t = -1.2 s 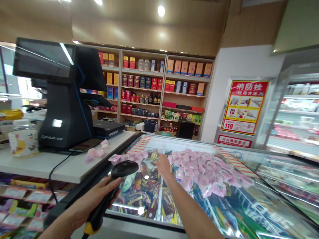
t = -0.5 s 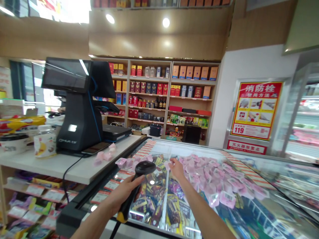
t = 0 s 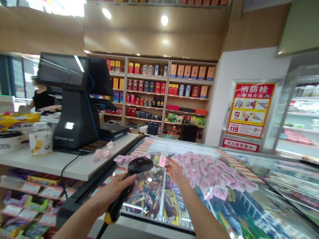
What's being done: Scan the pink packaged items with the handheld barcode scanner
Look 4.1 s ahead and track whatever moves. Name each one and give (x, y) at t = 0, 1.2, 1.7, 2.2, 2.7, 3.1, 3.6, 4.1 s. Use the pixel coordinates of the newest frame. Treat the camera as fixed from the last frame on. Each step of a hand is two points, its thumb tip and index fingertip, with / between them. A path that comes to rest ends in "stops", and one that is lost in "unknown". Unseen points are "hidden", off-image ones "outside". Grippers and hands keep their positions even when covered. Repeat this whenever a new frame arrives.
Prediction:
black and yellow barcode scanner: (129, 183) (111, 183) (128, 182) (128, 183) (126, 185) (116, 185) (123, 184) (136, 183)
small pink jelly cup: (162, 161) (141, 163) hidden hidden hidden hidden hidden hidden
small pink jelly cup: hidden hidden (172, 158) (165, 164) (165, 165) (155, 165) (150, 163) hidden
left hand: (136, 177)/(136, 183) (120, 176)/(120, 184) (137, 174)/(135, 182) (138, 174)/(136, 182) (137, 176)/(135, 183) (126, 177)/(126, 183) (134, 176)/(132, 182) (146, 176)/(144, 182)
right hand: (168, 161)/(167, 157) (144, 165)/(144, 160) (172, 161)/(169, 161) (169, 160)/(167, 162) (169, 162)/(167, 164) (156, 165)/(158, 163) (153, 165)/(154, 159) (187, 163)/(186, 157)

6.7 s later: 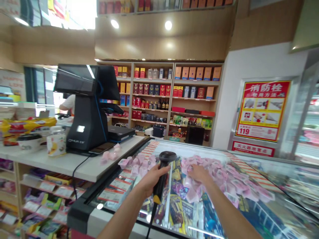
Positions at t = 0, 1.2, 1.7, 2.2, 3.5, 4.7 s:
black and yellow barcode scanner: (162, 174) (142, 184) (133, 184) (148, 188) (137, 186) (143, 189)
small pink jelly cup: (189, 170) (167, 172) (154, 165) hidden hidden hidden
small pink jelly cup: hidden hidden hidden (193, 178) (170, 171) hidden
left hand: (170, 166)/(166, 170) (151, 177)/(150, 188) (143, 178)/(140, 186) (157, 179)/(155, 189) (147, 178)/(146, 185) (153, 181)/(152, 189)
right hand: (191, 172)/(191, 168) (168, 176)/(170, 161) (152, 170)/(158, 160) (194, 182)/(195, 174) (169, 175)/(172, 160) (187, 166)/(184, 164)

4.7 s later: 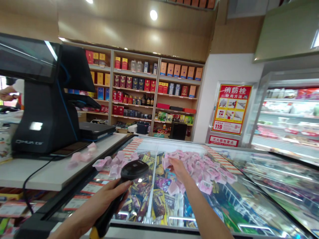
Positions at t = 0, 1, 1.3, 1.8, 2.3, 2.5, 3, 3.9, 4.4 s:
black and yellow barcode scanner: (120, 192) (109, 188) (104, 188) (120, 190) (127, 191) (126, 193) (127, 191) (111, 186) (121, 186)
small pink jelly cup: (166, 163) (156, 165) (146, 166) hidden hidden hidden hidden hidden hidden
small pink jelly cup: hidden hidden hidden hidden (170, 168) (168, 167) (169, 159) (150, 163) hidden
left hand: (132, 182)/(131, 190) (123, 179)/(121, 189) (118, 180)/(115, 190) (132, 180)/(131, 188) (140, 181)/(136, 190) (139, 181)/(135, 191) (138, 180)/(136, 190) (124, 177)/(122, 185) (133, 177)/(132, 184)
right hand: (169, 162)/(166, 160) (158, 162)/(155, 161) (149, 163)/(149, 162) (167, 165)/(165, 162) (170, 170)/(169, 162) (167, 170)/(167, 167) (171, 165)/(170, 154) (151, 164)/(152, 160) (158, 168)/(156, 159)

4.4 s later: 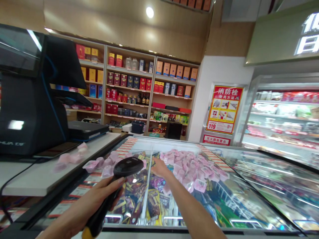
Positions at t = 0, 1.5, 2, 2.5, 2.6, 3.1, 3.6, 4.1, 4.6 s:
black and yellow barcode scanner: (114, 189) (117, 187) (116, 188) (115, 188) (118, 189) (125, 183) (127, 188) (108, 185) (114, 184)
small pink jelly cup: hidden (157, 163) (137, 157) hidden hidden hidden hidden hidden hidden
small pink jelly cup: hidden hidden hidden hidden (169, 155) (168, 157) (162, 164) (147, 165) hidden
right hand: (153, 169)/(151, 159) (160, 162)/(160, 161) (137, 154)/(139, 153) (161, 160)/(161, 156) (170, 162)/(167, 157) (171, 154)/(170, 153) (167, 160)/(164, 160) (146, 166)/(148, 162) (162, 161)/(160, 155)

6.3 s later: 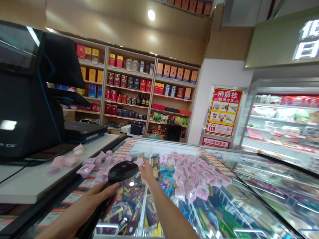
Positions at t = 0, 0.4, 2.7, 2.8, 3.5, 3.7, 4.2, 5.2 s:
black and yellow barcode scanner: (108, 193) (120, 192) (103, 198) (106, 199) (118, 202) (118, 205) (110, 201) (103, 200)
small pink jelly cup: hidden hidden hidden hidden (174, 167) (166, 164) (161, 167) (140, 166)
left hand: (123, 182)/(122, 188) (134, 181)/(129, 196) (119, 187)/(112, 200) (121, 186)/(117, 198) (134, 191)/(131, 200) (134, 193)/(132, 201) (126, 187)/(123, 196) (118, 188)/(118, 197)

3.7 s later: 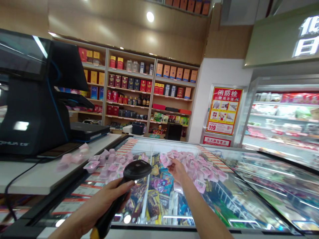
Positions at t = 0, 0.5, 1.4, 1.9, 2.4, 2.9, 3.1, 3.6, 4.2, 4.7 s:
black and yellow barcode scanner: (122, 192) (115, 189) (109, 189) (123, 191) (126, 193) (115, 190) (110, 189) (117, 179) (121, 182) (123, 185)
small pink jelly cup: (165, 161) (161, 164) (141, 162) hidden hidden hidden hidden hidden hidden hidden
small pink jelly cup: hidden hidden (176, 185) (176, 184) (167, 164) (151, 167) (144, 168) hidden hidden hidden
small pink jelly cup: hidden hidden (163, 156) (163, 156) (163, 156) (163, 156) (163, 156) (162, 156) (158, 160) (157, 163)
left hand: (135, 182)/(133, 190) (128, 177)/(126, 186) (122, 179)/(121, 187) (136, 181)/(134, 189) (139, 184)/(137, 193) (129, 179)/(126, 187) (124, 180)/(121, 187) (127, 173)/(124, 182) (130, 175)/(127, 186) (137, 177)/(135, 183)
right hand: (171, 160)/(167, 159) (165, 163)/(161, 160) (146, 170)/(144, 162) (178, 192)/(174, 184) (170, 161)/(168, 162) unknown

